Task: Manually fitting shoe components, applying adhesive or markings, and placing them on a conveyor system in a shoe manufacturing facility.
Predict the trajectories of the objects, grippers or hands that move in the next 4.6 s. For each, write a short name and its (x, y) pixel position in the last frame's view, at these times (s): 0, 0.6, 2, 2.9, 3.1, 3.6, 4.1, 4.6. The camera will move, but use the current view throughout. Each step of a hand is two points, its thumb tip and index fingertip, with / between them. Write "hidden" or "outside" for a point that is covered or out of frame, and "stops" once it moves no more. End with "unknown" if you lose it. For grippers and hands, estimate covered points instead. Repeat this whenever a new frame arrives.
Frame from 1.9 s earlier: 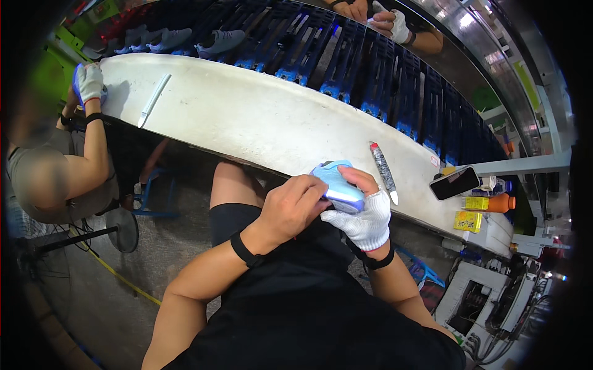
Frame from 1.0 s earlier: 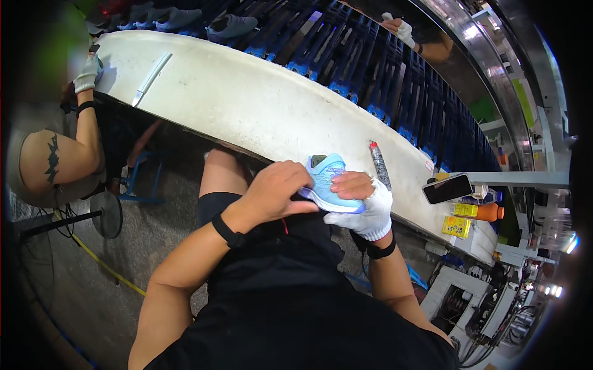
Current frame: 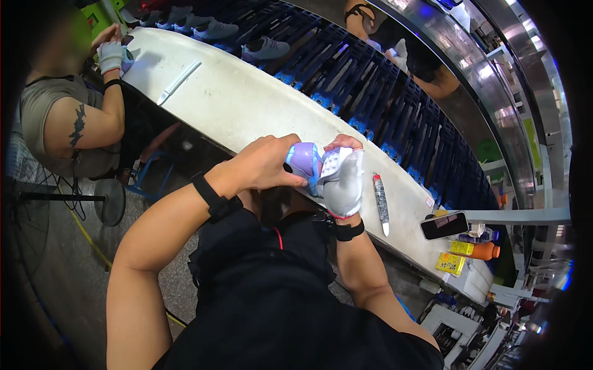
light blue knit shoe: (310, 165) (356, 186) (296, 195) (553, 142) hidden hidden hidden hidden
light blue knit shoe upper: (266, 50) (266, 50) (266, 50) (266, 50) (266, 50) (282, 52) (284, 57) (273, 106)
left hand: (301, 184)/(294, 152) (334, 195)/(342, 166) (287, 198)/(283, 172) (268, 137)/(261, 137) (270, 133)/(263, 133) (261, 74)/(255, 49) (267, 66)/(259, 58) (251, 100)/(255, 111)
right hand: (353, 155)/(342, 144) (368, 162)/(354, 138) (292, 224)/(323, 174) unknown

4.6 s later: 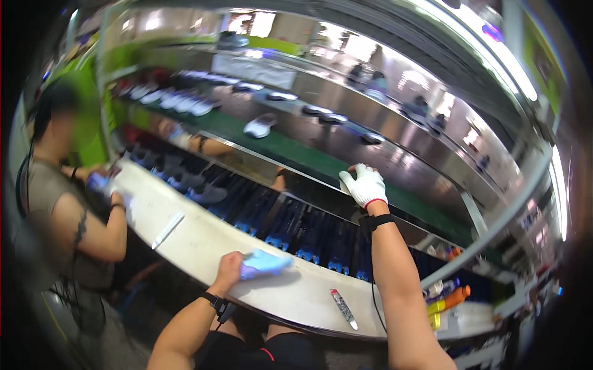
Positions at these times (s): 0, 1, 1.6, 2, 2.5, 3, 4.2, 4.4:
light blue knit shoe upper: (264, 265) (290, 305) (300, 303) (294, 302) (293, 301) (278, 307) (286, 313) (285, 314)
white and purple sole: (259, 126) (317, 208) (298, 321) (295, 320) (283, 318) (266, 323) (298, 331) (297, 333)
left hand: (239, 256)/(243, 264) (287, 314)/(295, 300) (288, 326)/(280, 322) (290, 328)/(277, 323) (276, 323)/(265, 309) (261, 334)/(258, 302) (287, 339)/(284, 330) (283, 340)/(283, 330)
right hand: (341, 175)/(351, 173) (321, 230)/(331, 223) (299, 328)/(303, 322) (293, 331)/(305, 323) (278, 324)/(296, 321) (273, 330)/(283, 324) (288, 343)/(301, 320) (288, 346)/(300, 326)

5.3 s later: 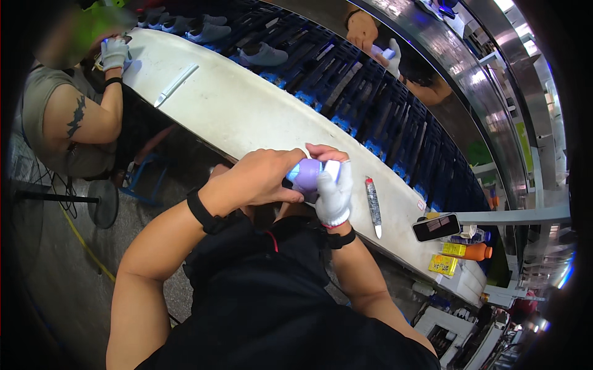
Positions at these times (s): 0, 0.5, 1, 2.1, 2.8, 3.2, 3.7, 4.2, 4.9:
light blue knit shoe upper: (306, 176) (320, 171) (334, 194) (272, 181) (340, 186) (342, 181) (342, 178) hidden hidden
light blue knit shoe upper: (263, 56) (263, 56) (263, 56) (263, 56) (263, 56) (266, 59) (271, 50) (262, 153) (260, 144)
white and purple sole: (331, 172) (338, 173) hidden (273, 198) (328, 209) (328, 201) (328, 199) (543, 97) hidden
left hand: (295, 198)/(296, 163) (309, 188)/(308, 159) (313, 202)/(331, 178) (265, 202)/(253, 176) (302, 139)/(299, 121) (256, 64)/(247, 48) (253, 49)/(250, 57) (239, 130)/(237, 137) (226, 122)/(228, 128)
right hand: (318, 175)/(320, 152) (345, 168)/(335, 151) (347, 183)/(341, 160) (277, 206)/(290, 180) (317, 223)/(364, 187) (333, 209)/(365, 182) (331, 205)/(371, 183) (540, 118)/(568, 145) outside

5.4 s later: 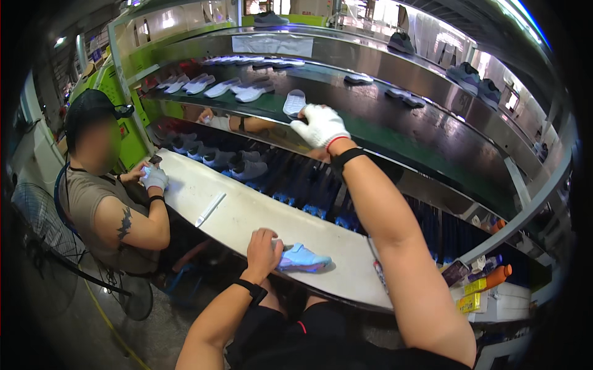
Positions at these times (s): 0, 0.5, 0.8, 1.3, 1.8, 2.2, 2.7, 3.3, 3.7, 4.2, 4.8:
light blue knit shoe upper: (303, 259) (324, 262) (323, 270) (322, 271) (322, 273) (315, 270) (301, 272) (290, 274) (275, 274) (325, 273) (307, 269)
white and purple sole: (295, 103) (370, 208) (370, 272) (320, 292) (319, 291) (310, 287) (291, 289) (286, 288) (298, 288) (315, 288) (315, 292)
left hand: (279, 240)/(275, 238) (328, 273)/(335, 256) (318, 288)/(324, 275) (312, 296)/(305, 290) (308, 296)/(297, 292) (290, 284)/(280, 277) (296, 306)/(296, 267) (275, 294)/(275, 261) (265, 289)/(259, 254) (300, 297)/(302, 280) (307, 304)/(305, 293)
right hand: (292, 124)/(301, 117) (379, 233)/(386, 229) (378, 277)/(382, 271) (321, 300)/(331, 291) (318, 299)/(331, 293) (306, 288)/(319, 288) (292, 301)/(300, 292) (292, 297)/(303, 289) (275, 291)/(286, 280) (291, 304)/(314, 273) (300, 304)/(320, 278)

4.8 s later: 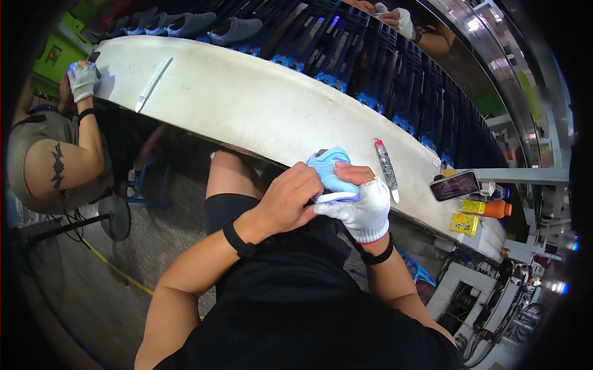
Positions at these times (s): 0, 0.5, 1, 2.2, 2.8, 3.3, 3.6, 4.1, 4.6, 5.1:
light blue knit shoe upper: (332, 172) (331, 179) (303, 172) (331, 149) (280, 186) (263, 184) (267, 175) (313, 177) (307, 179) (278, 172)
white and purple sole: (335, 197) (337, 205) (314, 188) (344, 145) (295, 197) (272, 194) (274, 189) (314, 194) (304, 196) (275, 195)
taped pen-like tool with red end: (386, 169) (386, 169) (386, 169) (386, 169) (386, 169) (386, 169) (386, 169) (375, 164) (378, 151) (366, 164)
left hand: (318, 203)/(317, 192) (313, 205)/(312, 190) (280, 184)/(287, 151) (315, 168)/(312, 137) (278, 225)/(270, 174) (259, 194)/(248, 172) (267, 204)/(258, 164) (291, 205)/(321, 170) (285, 207)/(312, 167) (278, 197)/(301, 156)
right hand: (312, 209)/(339, 175) (320, 213)/(336, 198) (360, 155)/(337, 152) (353, 122)/(323, 111) (290, 196)/(299, 160) (278, 196)/(282, 159) (282, 188)/(291, 154) (365, 164)/(375, 156) (390, 133)/(369, 147) (373, 147)/(337, 163)

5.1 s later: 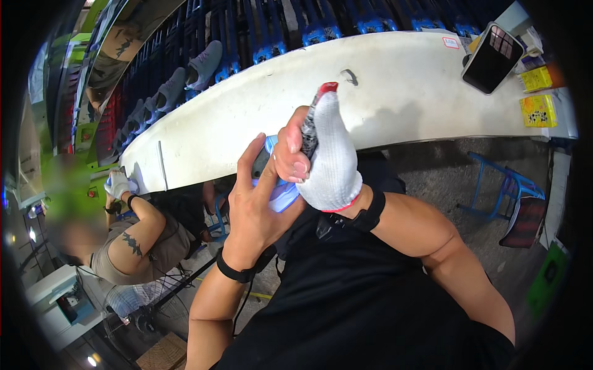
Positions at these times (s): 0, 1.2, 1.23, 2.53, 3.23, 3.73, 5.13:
light blue knit shoe upper: (276, 176) (277, 167) (276, 167) (270, 180) (355, 146) (367, 94) hidden
light blue knit shoe upper: (204, 66) (204, 66) (204, 66) (204, 66) (225, 51) (219, 64) (254, 166)
white and purple sole: (285, 198) (284, 184) (282, 184) (284, 197) (355, 170) (360, 132) hidden
white and purple sole: hidden hidden hidden hidden hidden outside (335, 160)
taped pen-like tool with red end: (310, 131) (334, 94) (335, 77) stops
left hand: (298, 194)/(284, 149) (281, 197)/(269, 169) (281, 197)/(269, 169) (265, 193)/(235, 163) (220, 66)/(205, 61) (194, 76)/(207, 75) (244, 190)/(237, 180)
right hand: (334, 91)/(296, 144) (334, 124)/(342, 95) (322, 138)/(323, 104) (292, 190)/(292, 169) (354, 185)/(408, 126) (386, 162)/(503, 109) (301, 189)/(310, 156)

